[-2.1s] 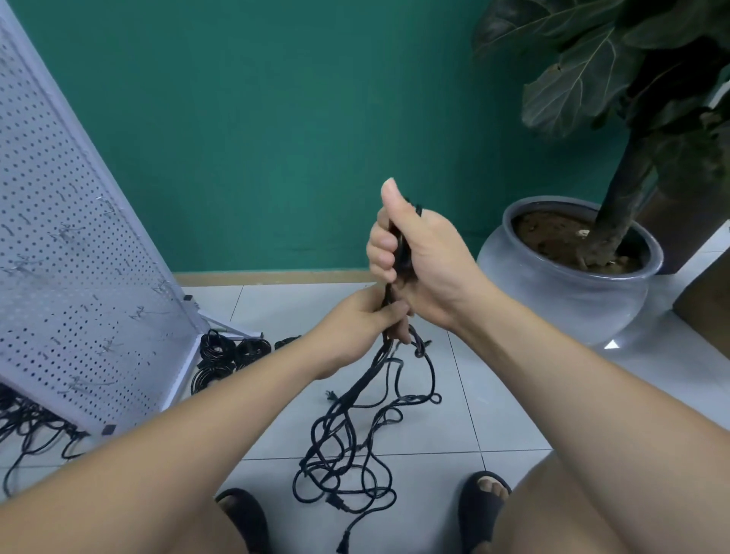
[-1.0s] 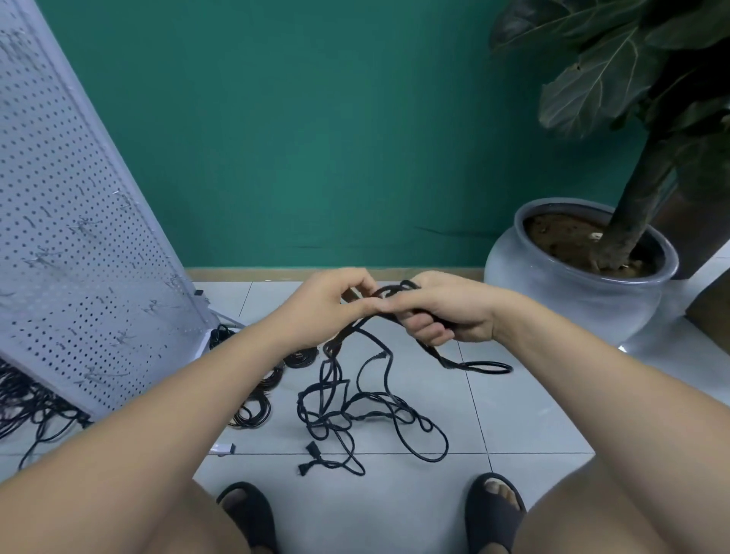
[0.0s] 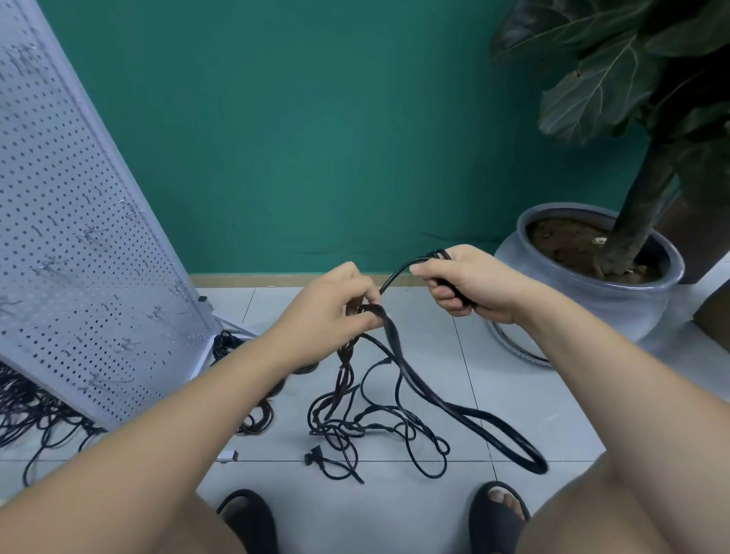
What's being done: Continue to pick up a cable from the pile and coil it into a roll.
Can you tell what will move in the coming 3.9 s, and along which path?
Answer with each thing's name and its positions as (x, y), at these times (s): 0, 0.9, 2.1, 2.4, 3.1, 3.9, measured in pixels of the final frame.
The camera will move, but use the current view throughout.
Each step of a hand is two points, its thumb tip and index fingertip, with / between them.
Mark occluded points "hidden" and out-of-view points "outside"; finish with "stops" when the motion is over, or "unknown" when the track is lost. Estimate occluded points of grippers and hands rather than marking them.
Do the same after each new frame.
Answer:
black power cable: (382, 320) (364, 290) (415, 297) (399, 303) (432, 243) (400, 314)
left hand: (383, 320)/(375, 314) (364, 302)/(383, 318) (409, 299)/(398, 321) (383, 256)/(366, 271) (434, 327)/(424, 356) (372, 252)/(365, 272)
right hand: (414, 272)/(444, 279) (389, 258)/(415, 275) (397, 246)/(431, 282) (381, 243)/(388, 313) (441, 170)/(420, 233) (384, 251)/(389, 328)

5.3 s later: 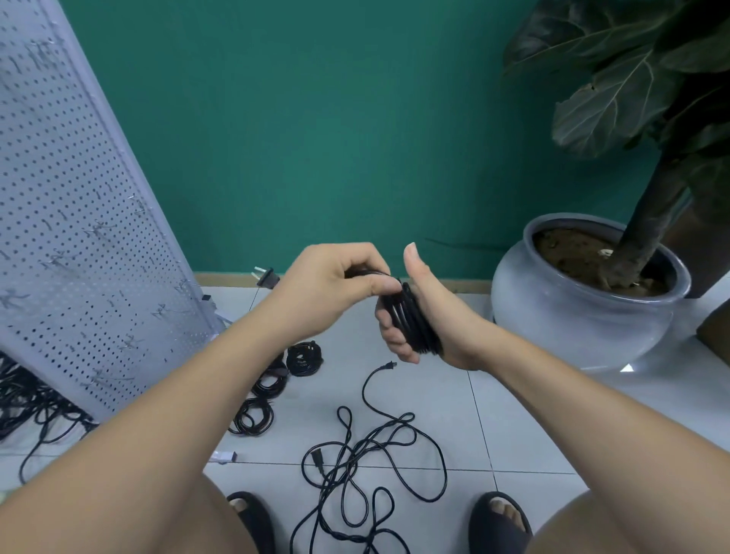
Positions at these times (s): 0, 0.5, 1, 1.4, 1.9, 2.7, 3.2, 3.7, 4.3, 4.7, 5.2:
black power cable: (411, 318) (417, 301) (422, 305) (411, 269) (435, 253) (419, 264) (415, 269) (413, 278) (394, 285) (393, 287) (414, 289)
left hand: (391, 283)/(383, 289) (382, 262)/(401, 280) (398, 253)/(398, 284) (372, 236)/(398, 267) (380, 262)/(367, 269) (390, 265)/(381, 261) (387, 259)/(376, 255) (391, 278)/(381, 268) (386, 282)/(391, 260) (373, 287)/(386, 278) (364, 287)/(370, 294)
right hand: (405, 244)/(392, 325) (419, 221)/(404, 315) (390, 256)/(410, 300) (410, 238)/(425, 266) (433, 221)/(446, 253) (415, 230)/(429, 269) (413, 238)/(425, 268) (408, 245)/(423, 276) (386, 256)/(404, 295) (383, 260)/(401, 292) (406, 259)/(429, 282)

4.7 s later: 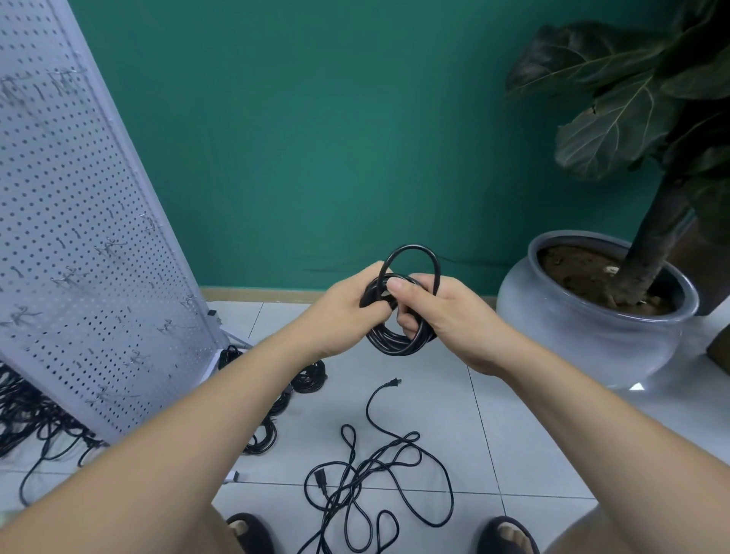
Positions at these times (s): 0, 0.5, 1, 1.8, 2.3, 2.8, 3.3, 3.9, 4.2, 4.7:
black power cable: (400, 308) (421, 310) (411, 323) (421, 302) (404, 309) (398, 305) (389, 313) (407, 318) (406, 314) (385, 310)
left hand: (380, 307)/(393, 299) (371, 308)/(377, 314) (326, 270)/(323, 279) (419, 325)/(419, 313) (402, 324)/(385, 320) (409, 316)/(376, 262) (368, 302)/(392, 287) (361, 330)/(382, 318) (364, 308)/(366, 319) (334, 291)/(343, 297)
right hand: (391, 281)/(408, 313) (413, 281)/(436, 304) (401, 305)/(416, 312) (414, 270)/(433, 297) (398, 288)/(417, 308) (397, 285)/(416, 310) (377, 296)/(399, 314) (402, 292)/(424, 314) (400, 285)/(423, 309) (379, 286)/(403, 311)

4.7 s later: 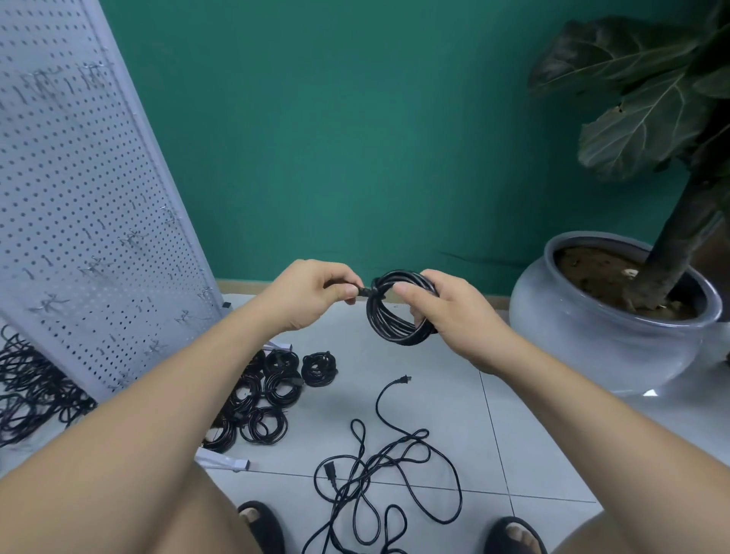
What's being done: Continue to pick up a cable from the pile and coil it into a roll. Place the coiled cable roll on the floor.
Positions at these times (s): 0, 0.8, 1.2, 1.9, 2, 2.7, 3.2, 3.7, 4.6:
black power cable: (401, 307) (307, 356) (318, 394) (312, 403) stops
black power cable: (373, 466) (373, 466) (373, 466) (373, 466) (373, 466) (358, 478) (363, 425) (377, 471) (426, 450)
left hand: (351, 287)/(360, 292) (295, 349)/(285, 357) (308, 390)/(300, 385) (330, 397)/(327, 388) (340, 408)/(339, 399) (340, 465)/(338, 453) (362, 348)/(357, 342) (400, 270)/(408, 295) (445, 331)/(447, 344)
right hand: (397, 283)/(421, 309) (306, 344)/(320, 351) (322, 387)/(328, 389) (368, 389)/(368, 393) (378, 394)/(379, 399) (353, 447)/(347, 443) (355, 357)/(365, 363) (399, 270)/(394, 291) (439, 270)/(442, 291)

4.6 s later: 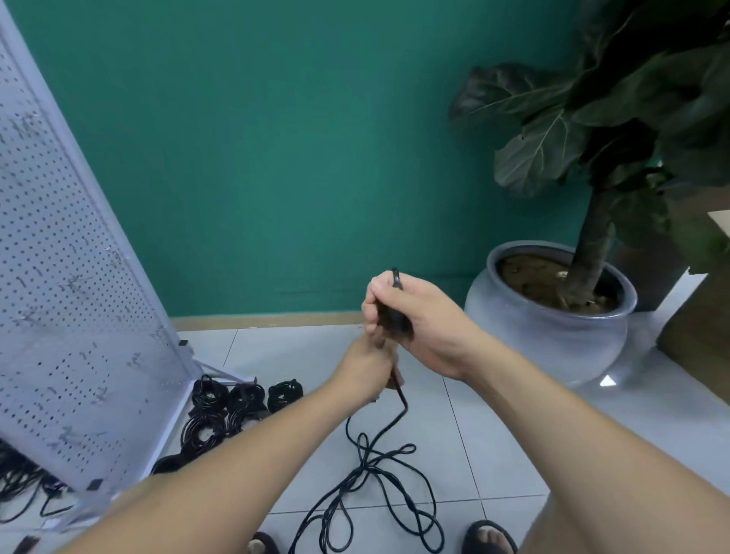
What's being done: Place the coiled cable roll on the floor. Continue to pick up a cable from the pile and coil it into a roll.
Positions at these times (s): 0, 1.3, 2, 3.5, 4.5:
black power cable: (371, 455) (357, 447) (369, 448) (346, 440) (338, 451)
left hand: (390, 343)/(393, 355) (381, 306)/(399, 327) (400, 337)/(381, 360) (361, 342)/(362, 353) (344, 343)/(341, 359)
right hand: (372, 286)/(375, 305) (378, 283)/(399, 315) (381, 293)/(404, 309) (402, 302)/(427, 311) (404, 304)/(434, 319)

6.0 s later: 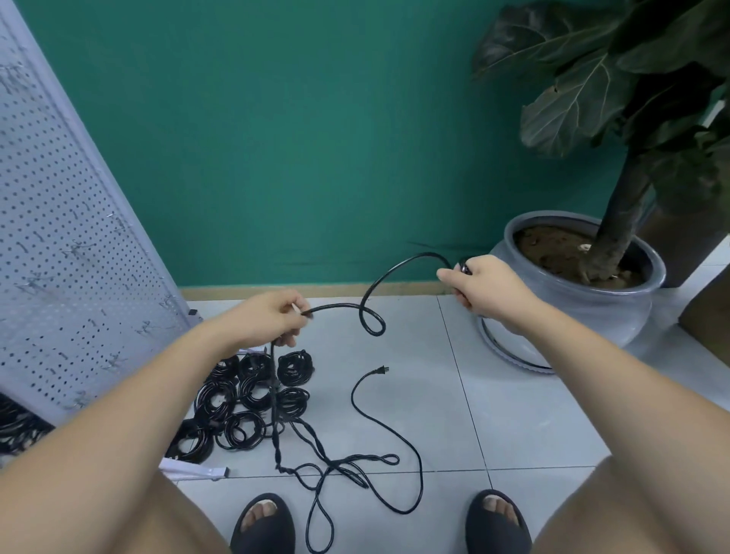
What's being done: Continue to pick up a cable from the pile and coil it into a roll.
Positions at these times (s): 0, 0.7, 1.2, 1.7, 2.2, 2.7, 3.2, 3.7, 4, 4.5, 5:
black power cable: (319, 434) (330, 420) (331, 432) (418, 299) (428, 265) (429, 271) (423, 322) (414, 317) (407, 299) (431, 258) (400, 287)
left hand: (303, 322)/(308, 323) (357, 280)/(366, 295) (371, 286)/(369, 311) (415, 333)/(405, 350) (411, 344)/(398, 345) (408, 321)/(401, 329) (388, 297)/(384, 300) (370, 279)/(387, 282) (378, 291)/(395, 302) (427, 329)/(425, 353) (395, 297)/(377, 310)
right hand: (440, 272)/(461, 290) (406, 303)/(432, 316) (376, 309)/(416, 323) (432, 195)/(452, 242) (406, 216)/(418, 247) (402, 259)/(428, 275) (383, 281)/(407, 334) (378, 305)/(403, 320) (385, 282)/(409, 309) (406, 222)/(425, 269) (380, 253)/(401, 301)

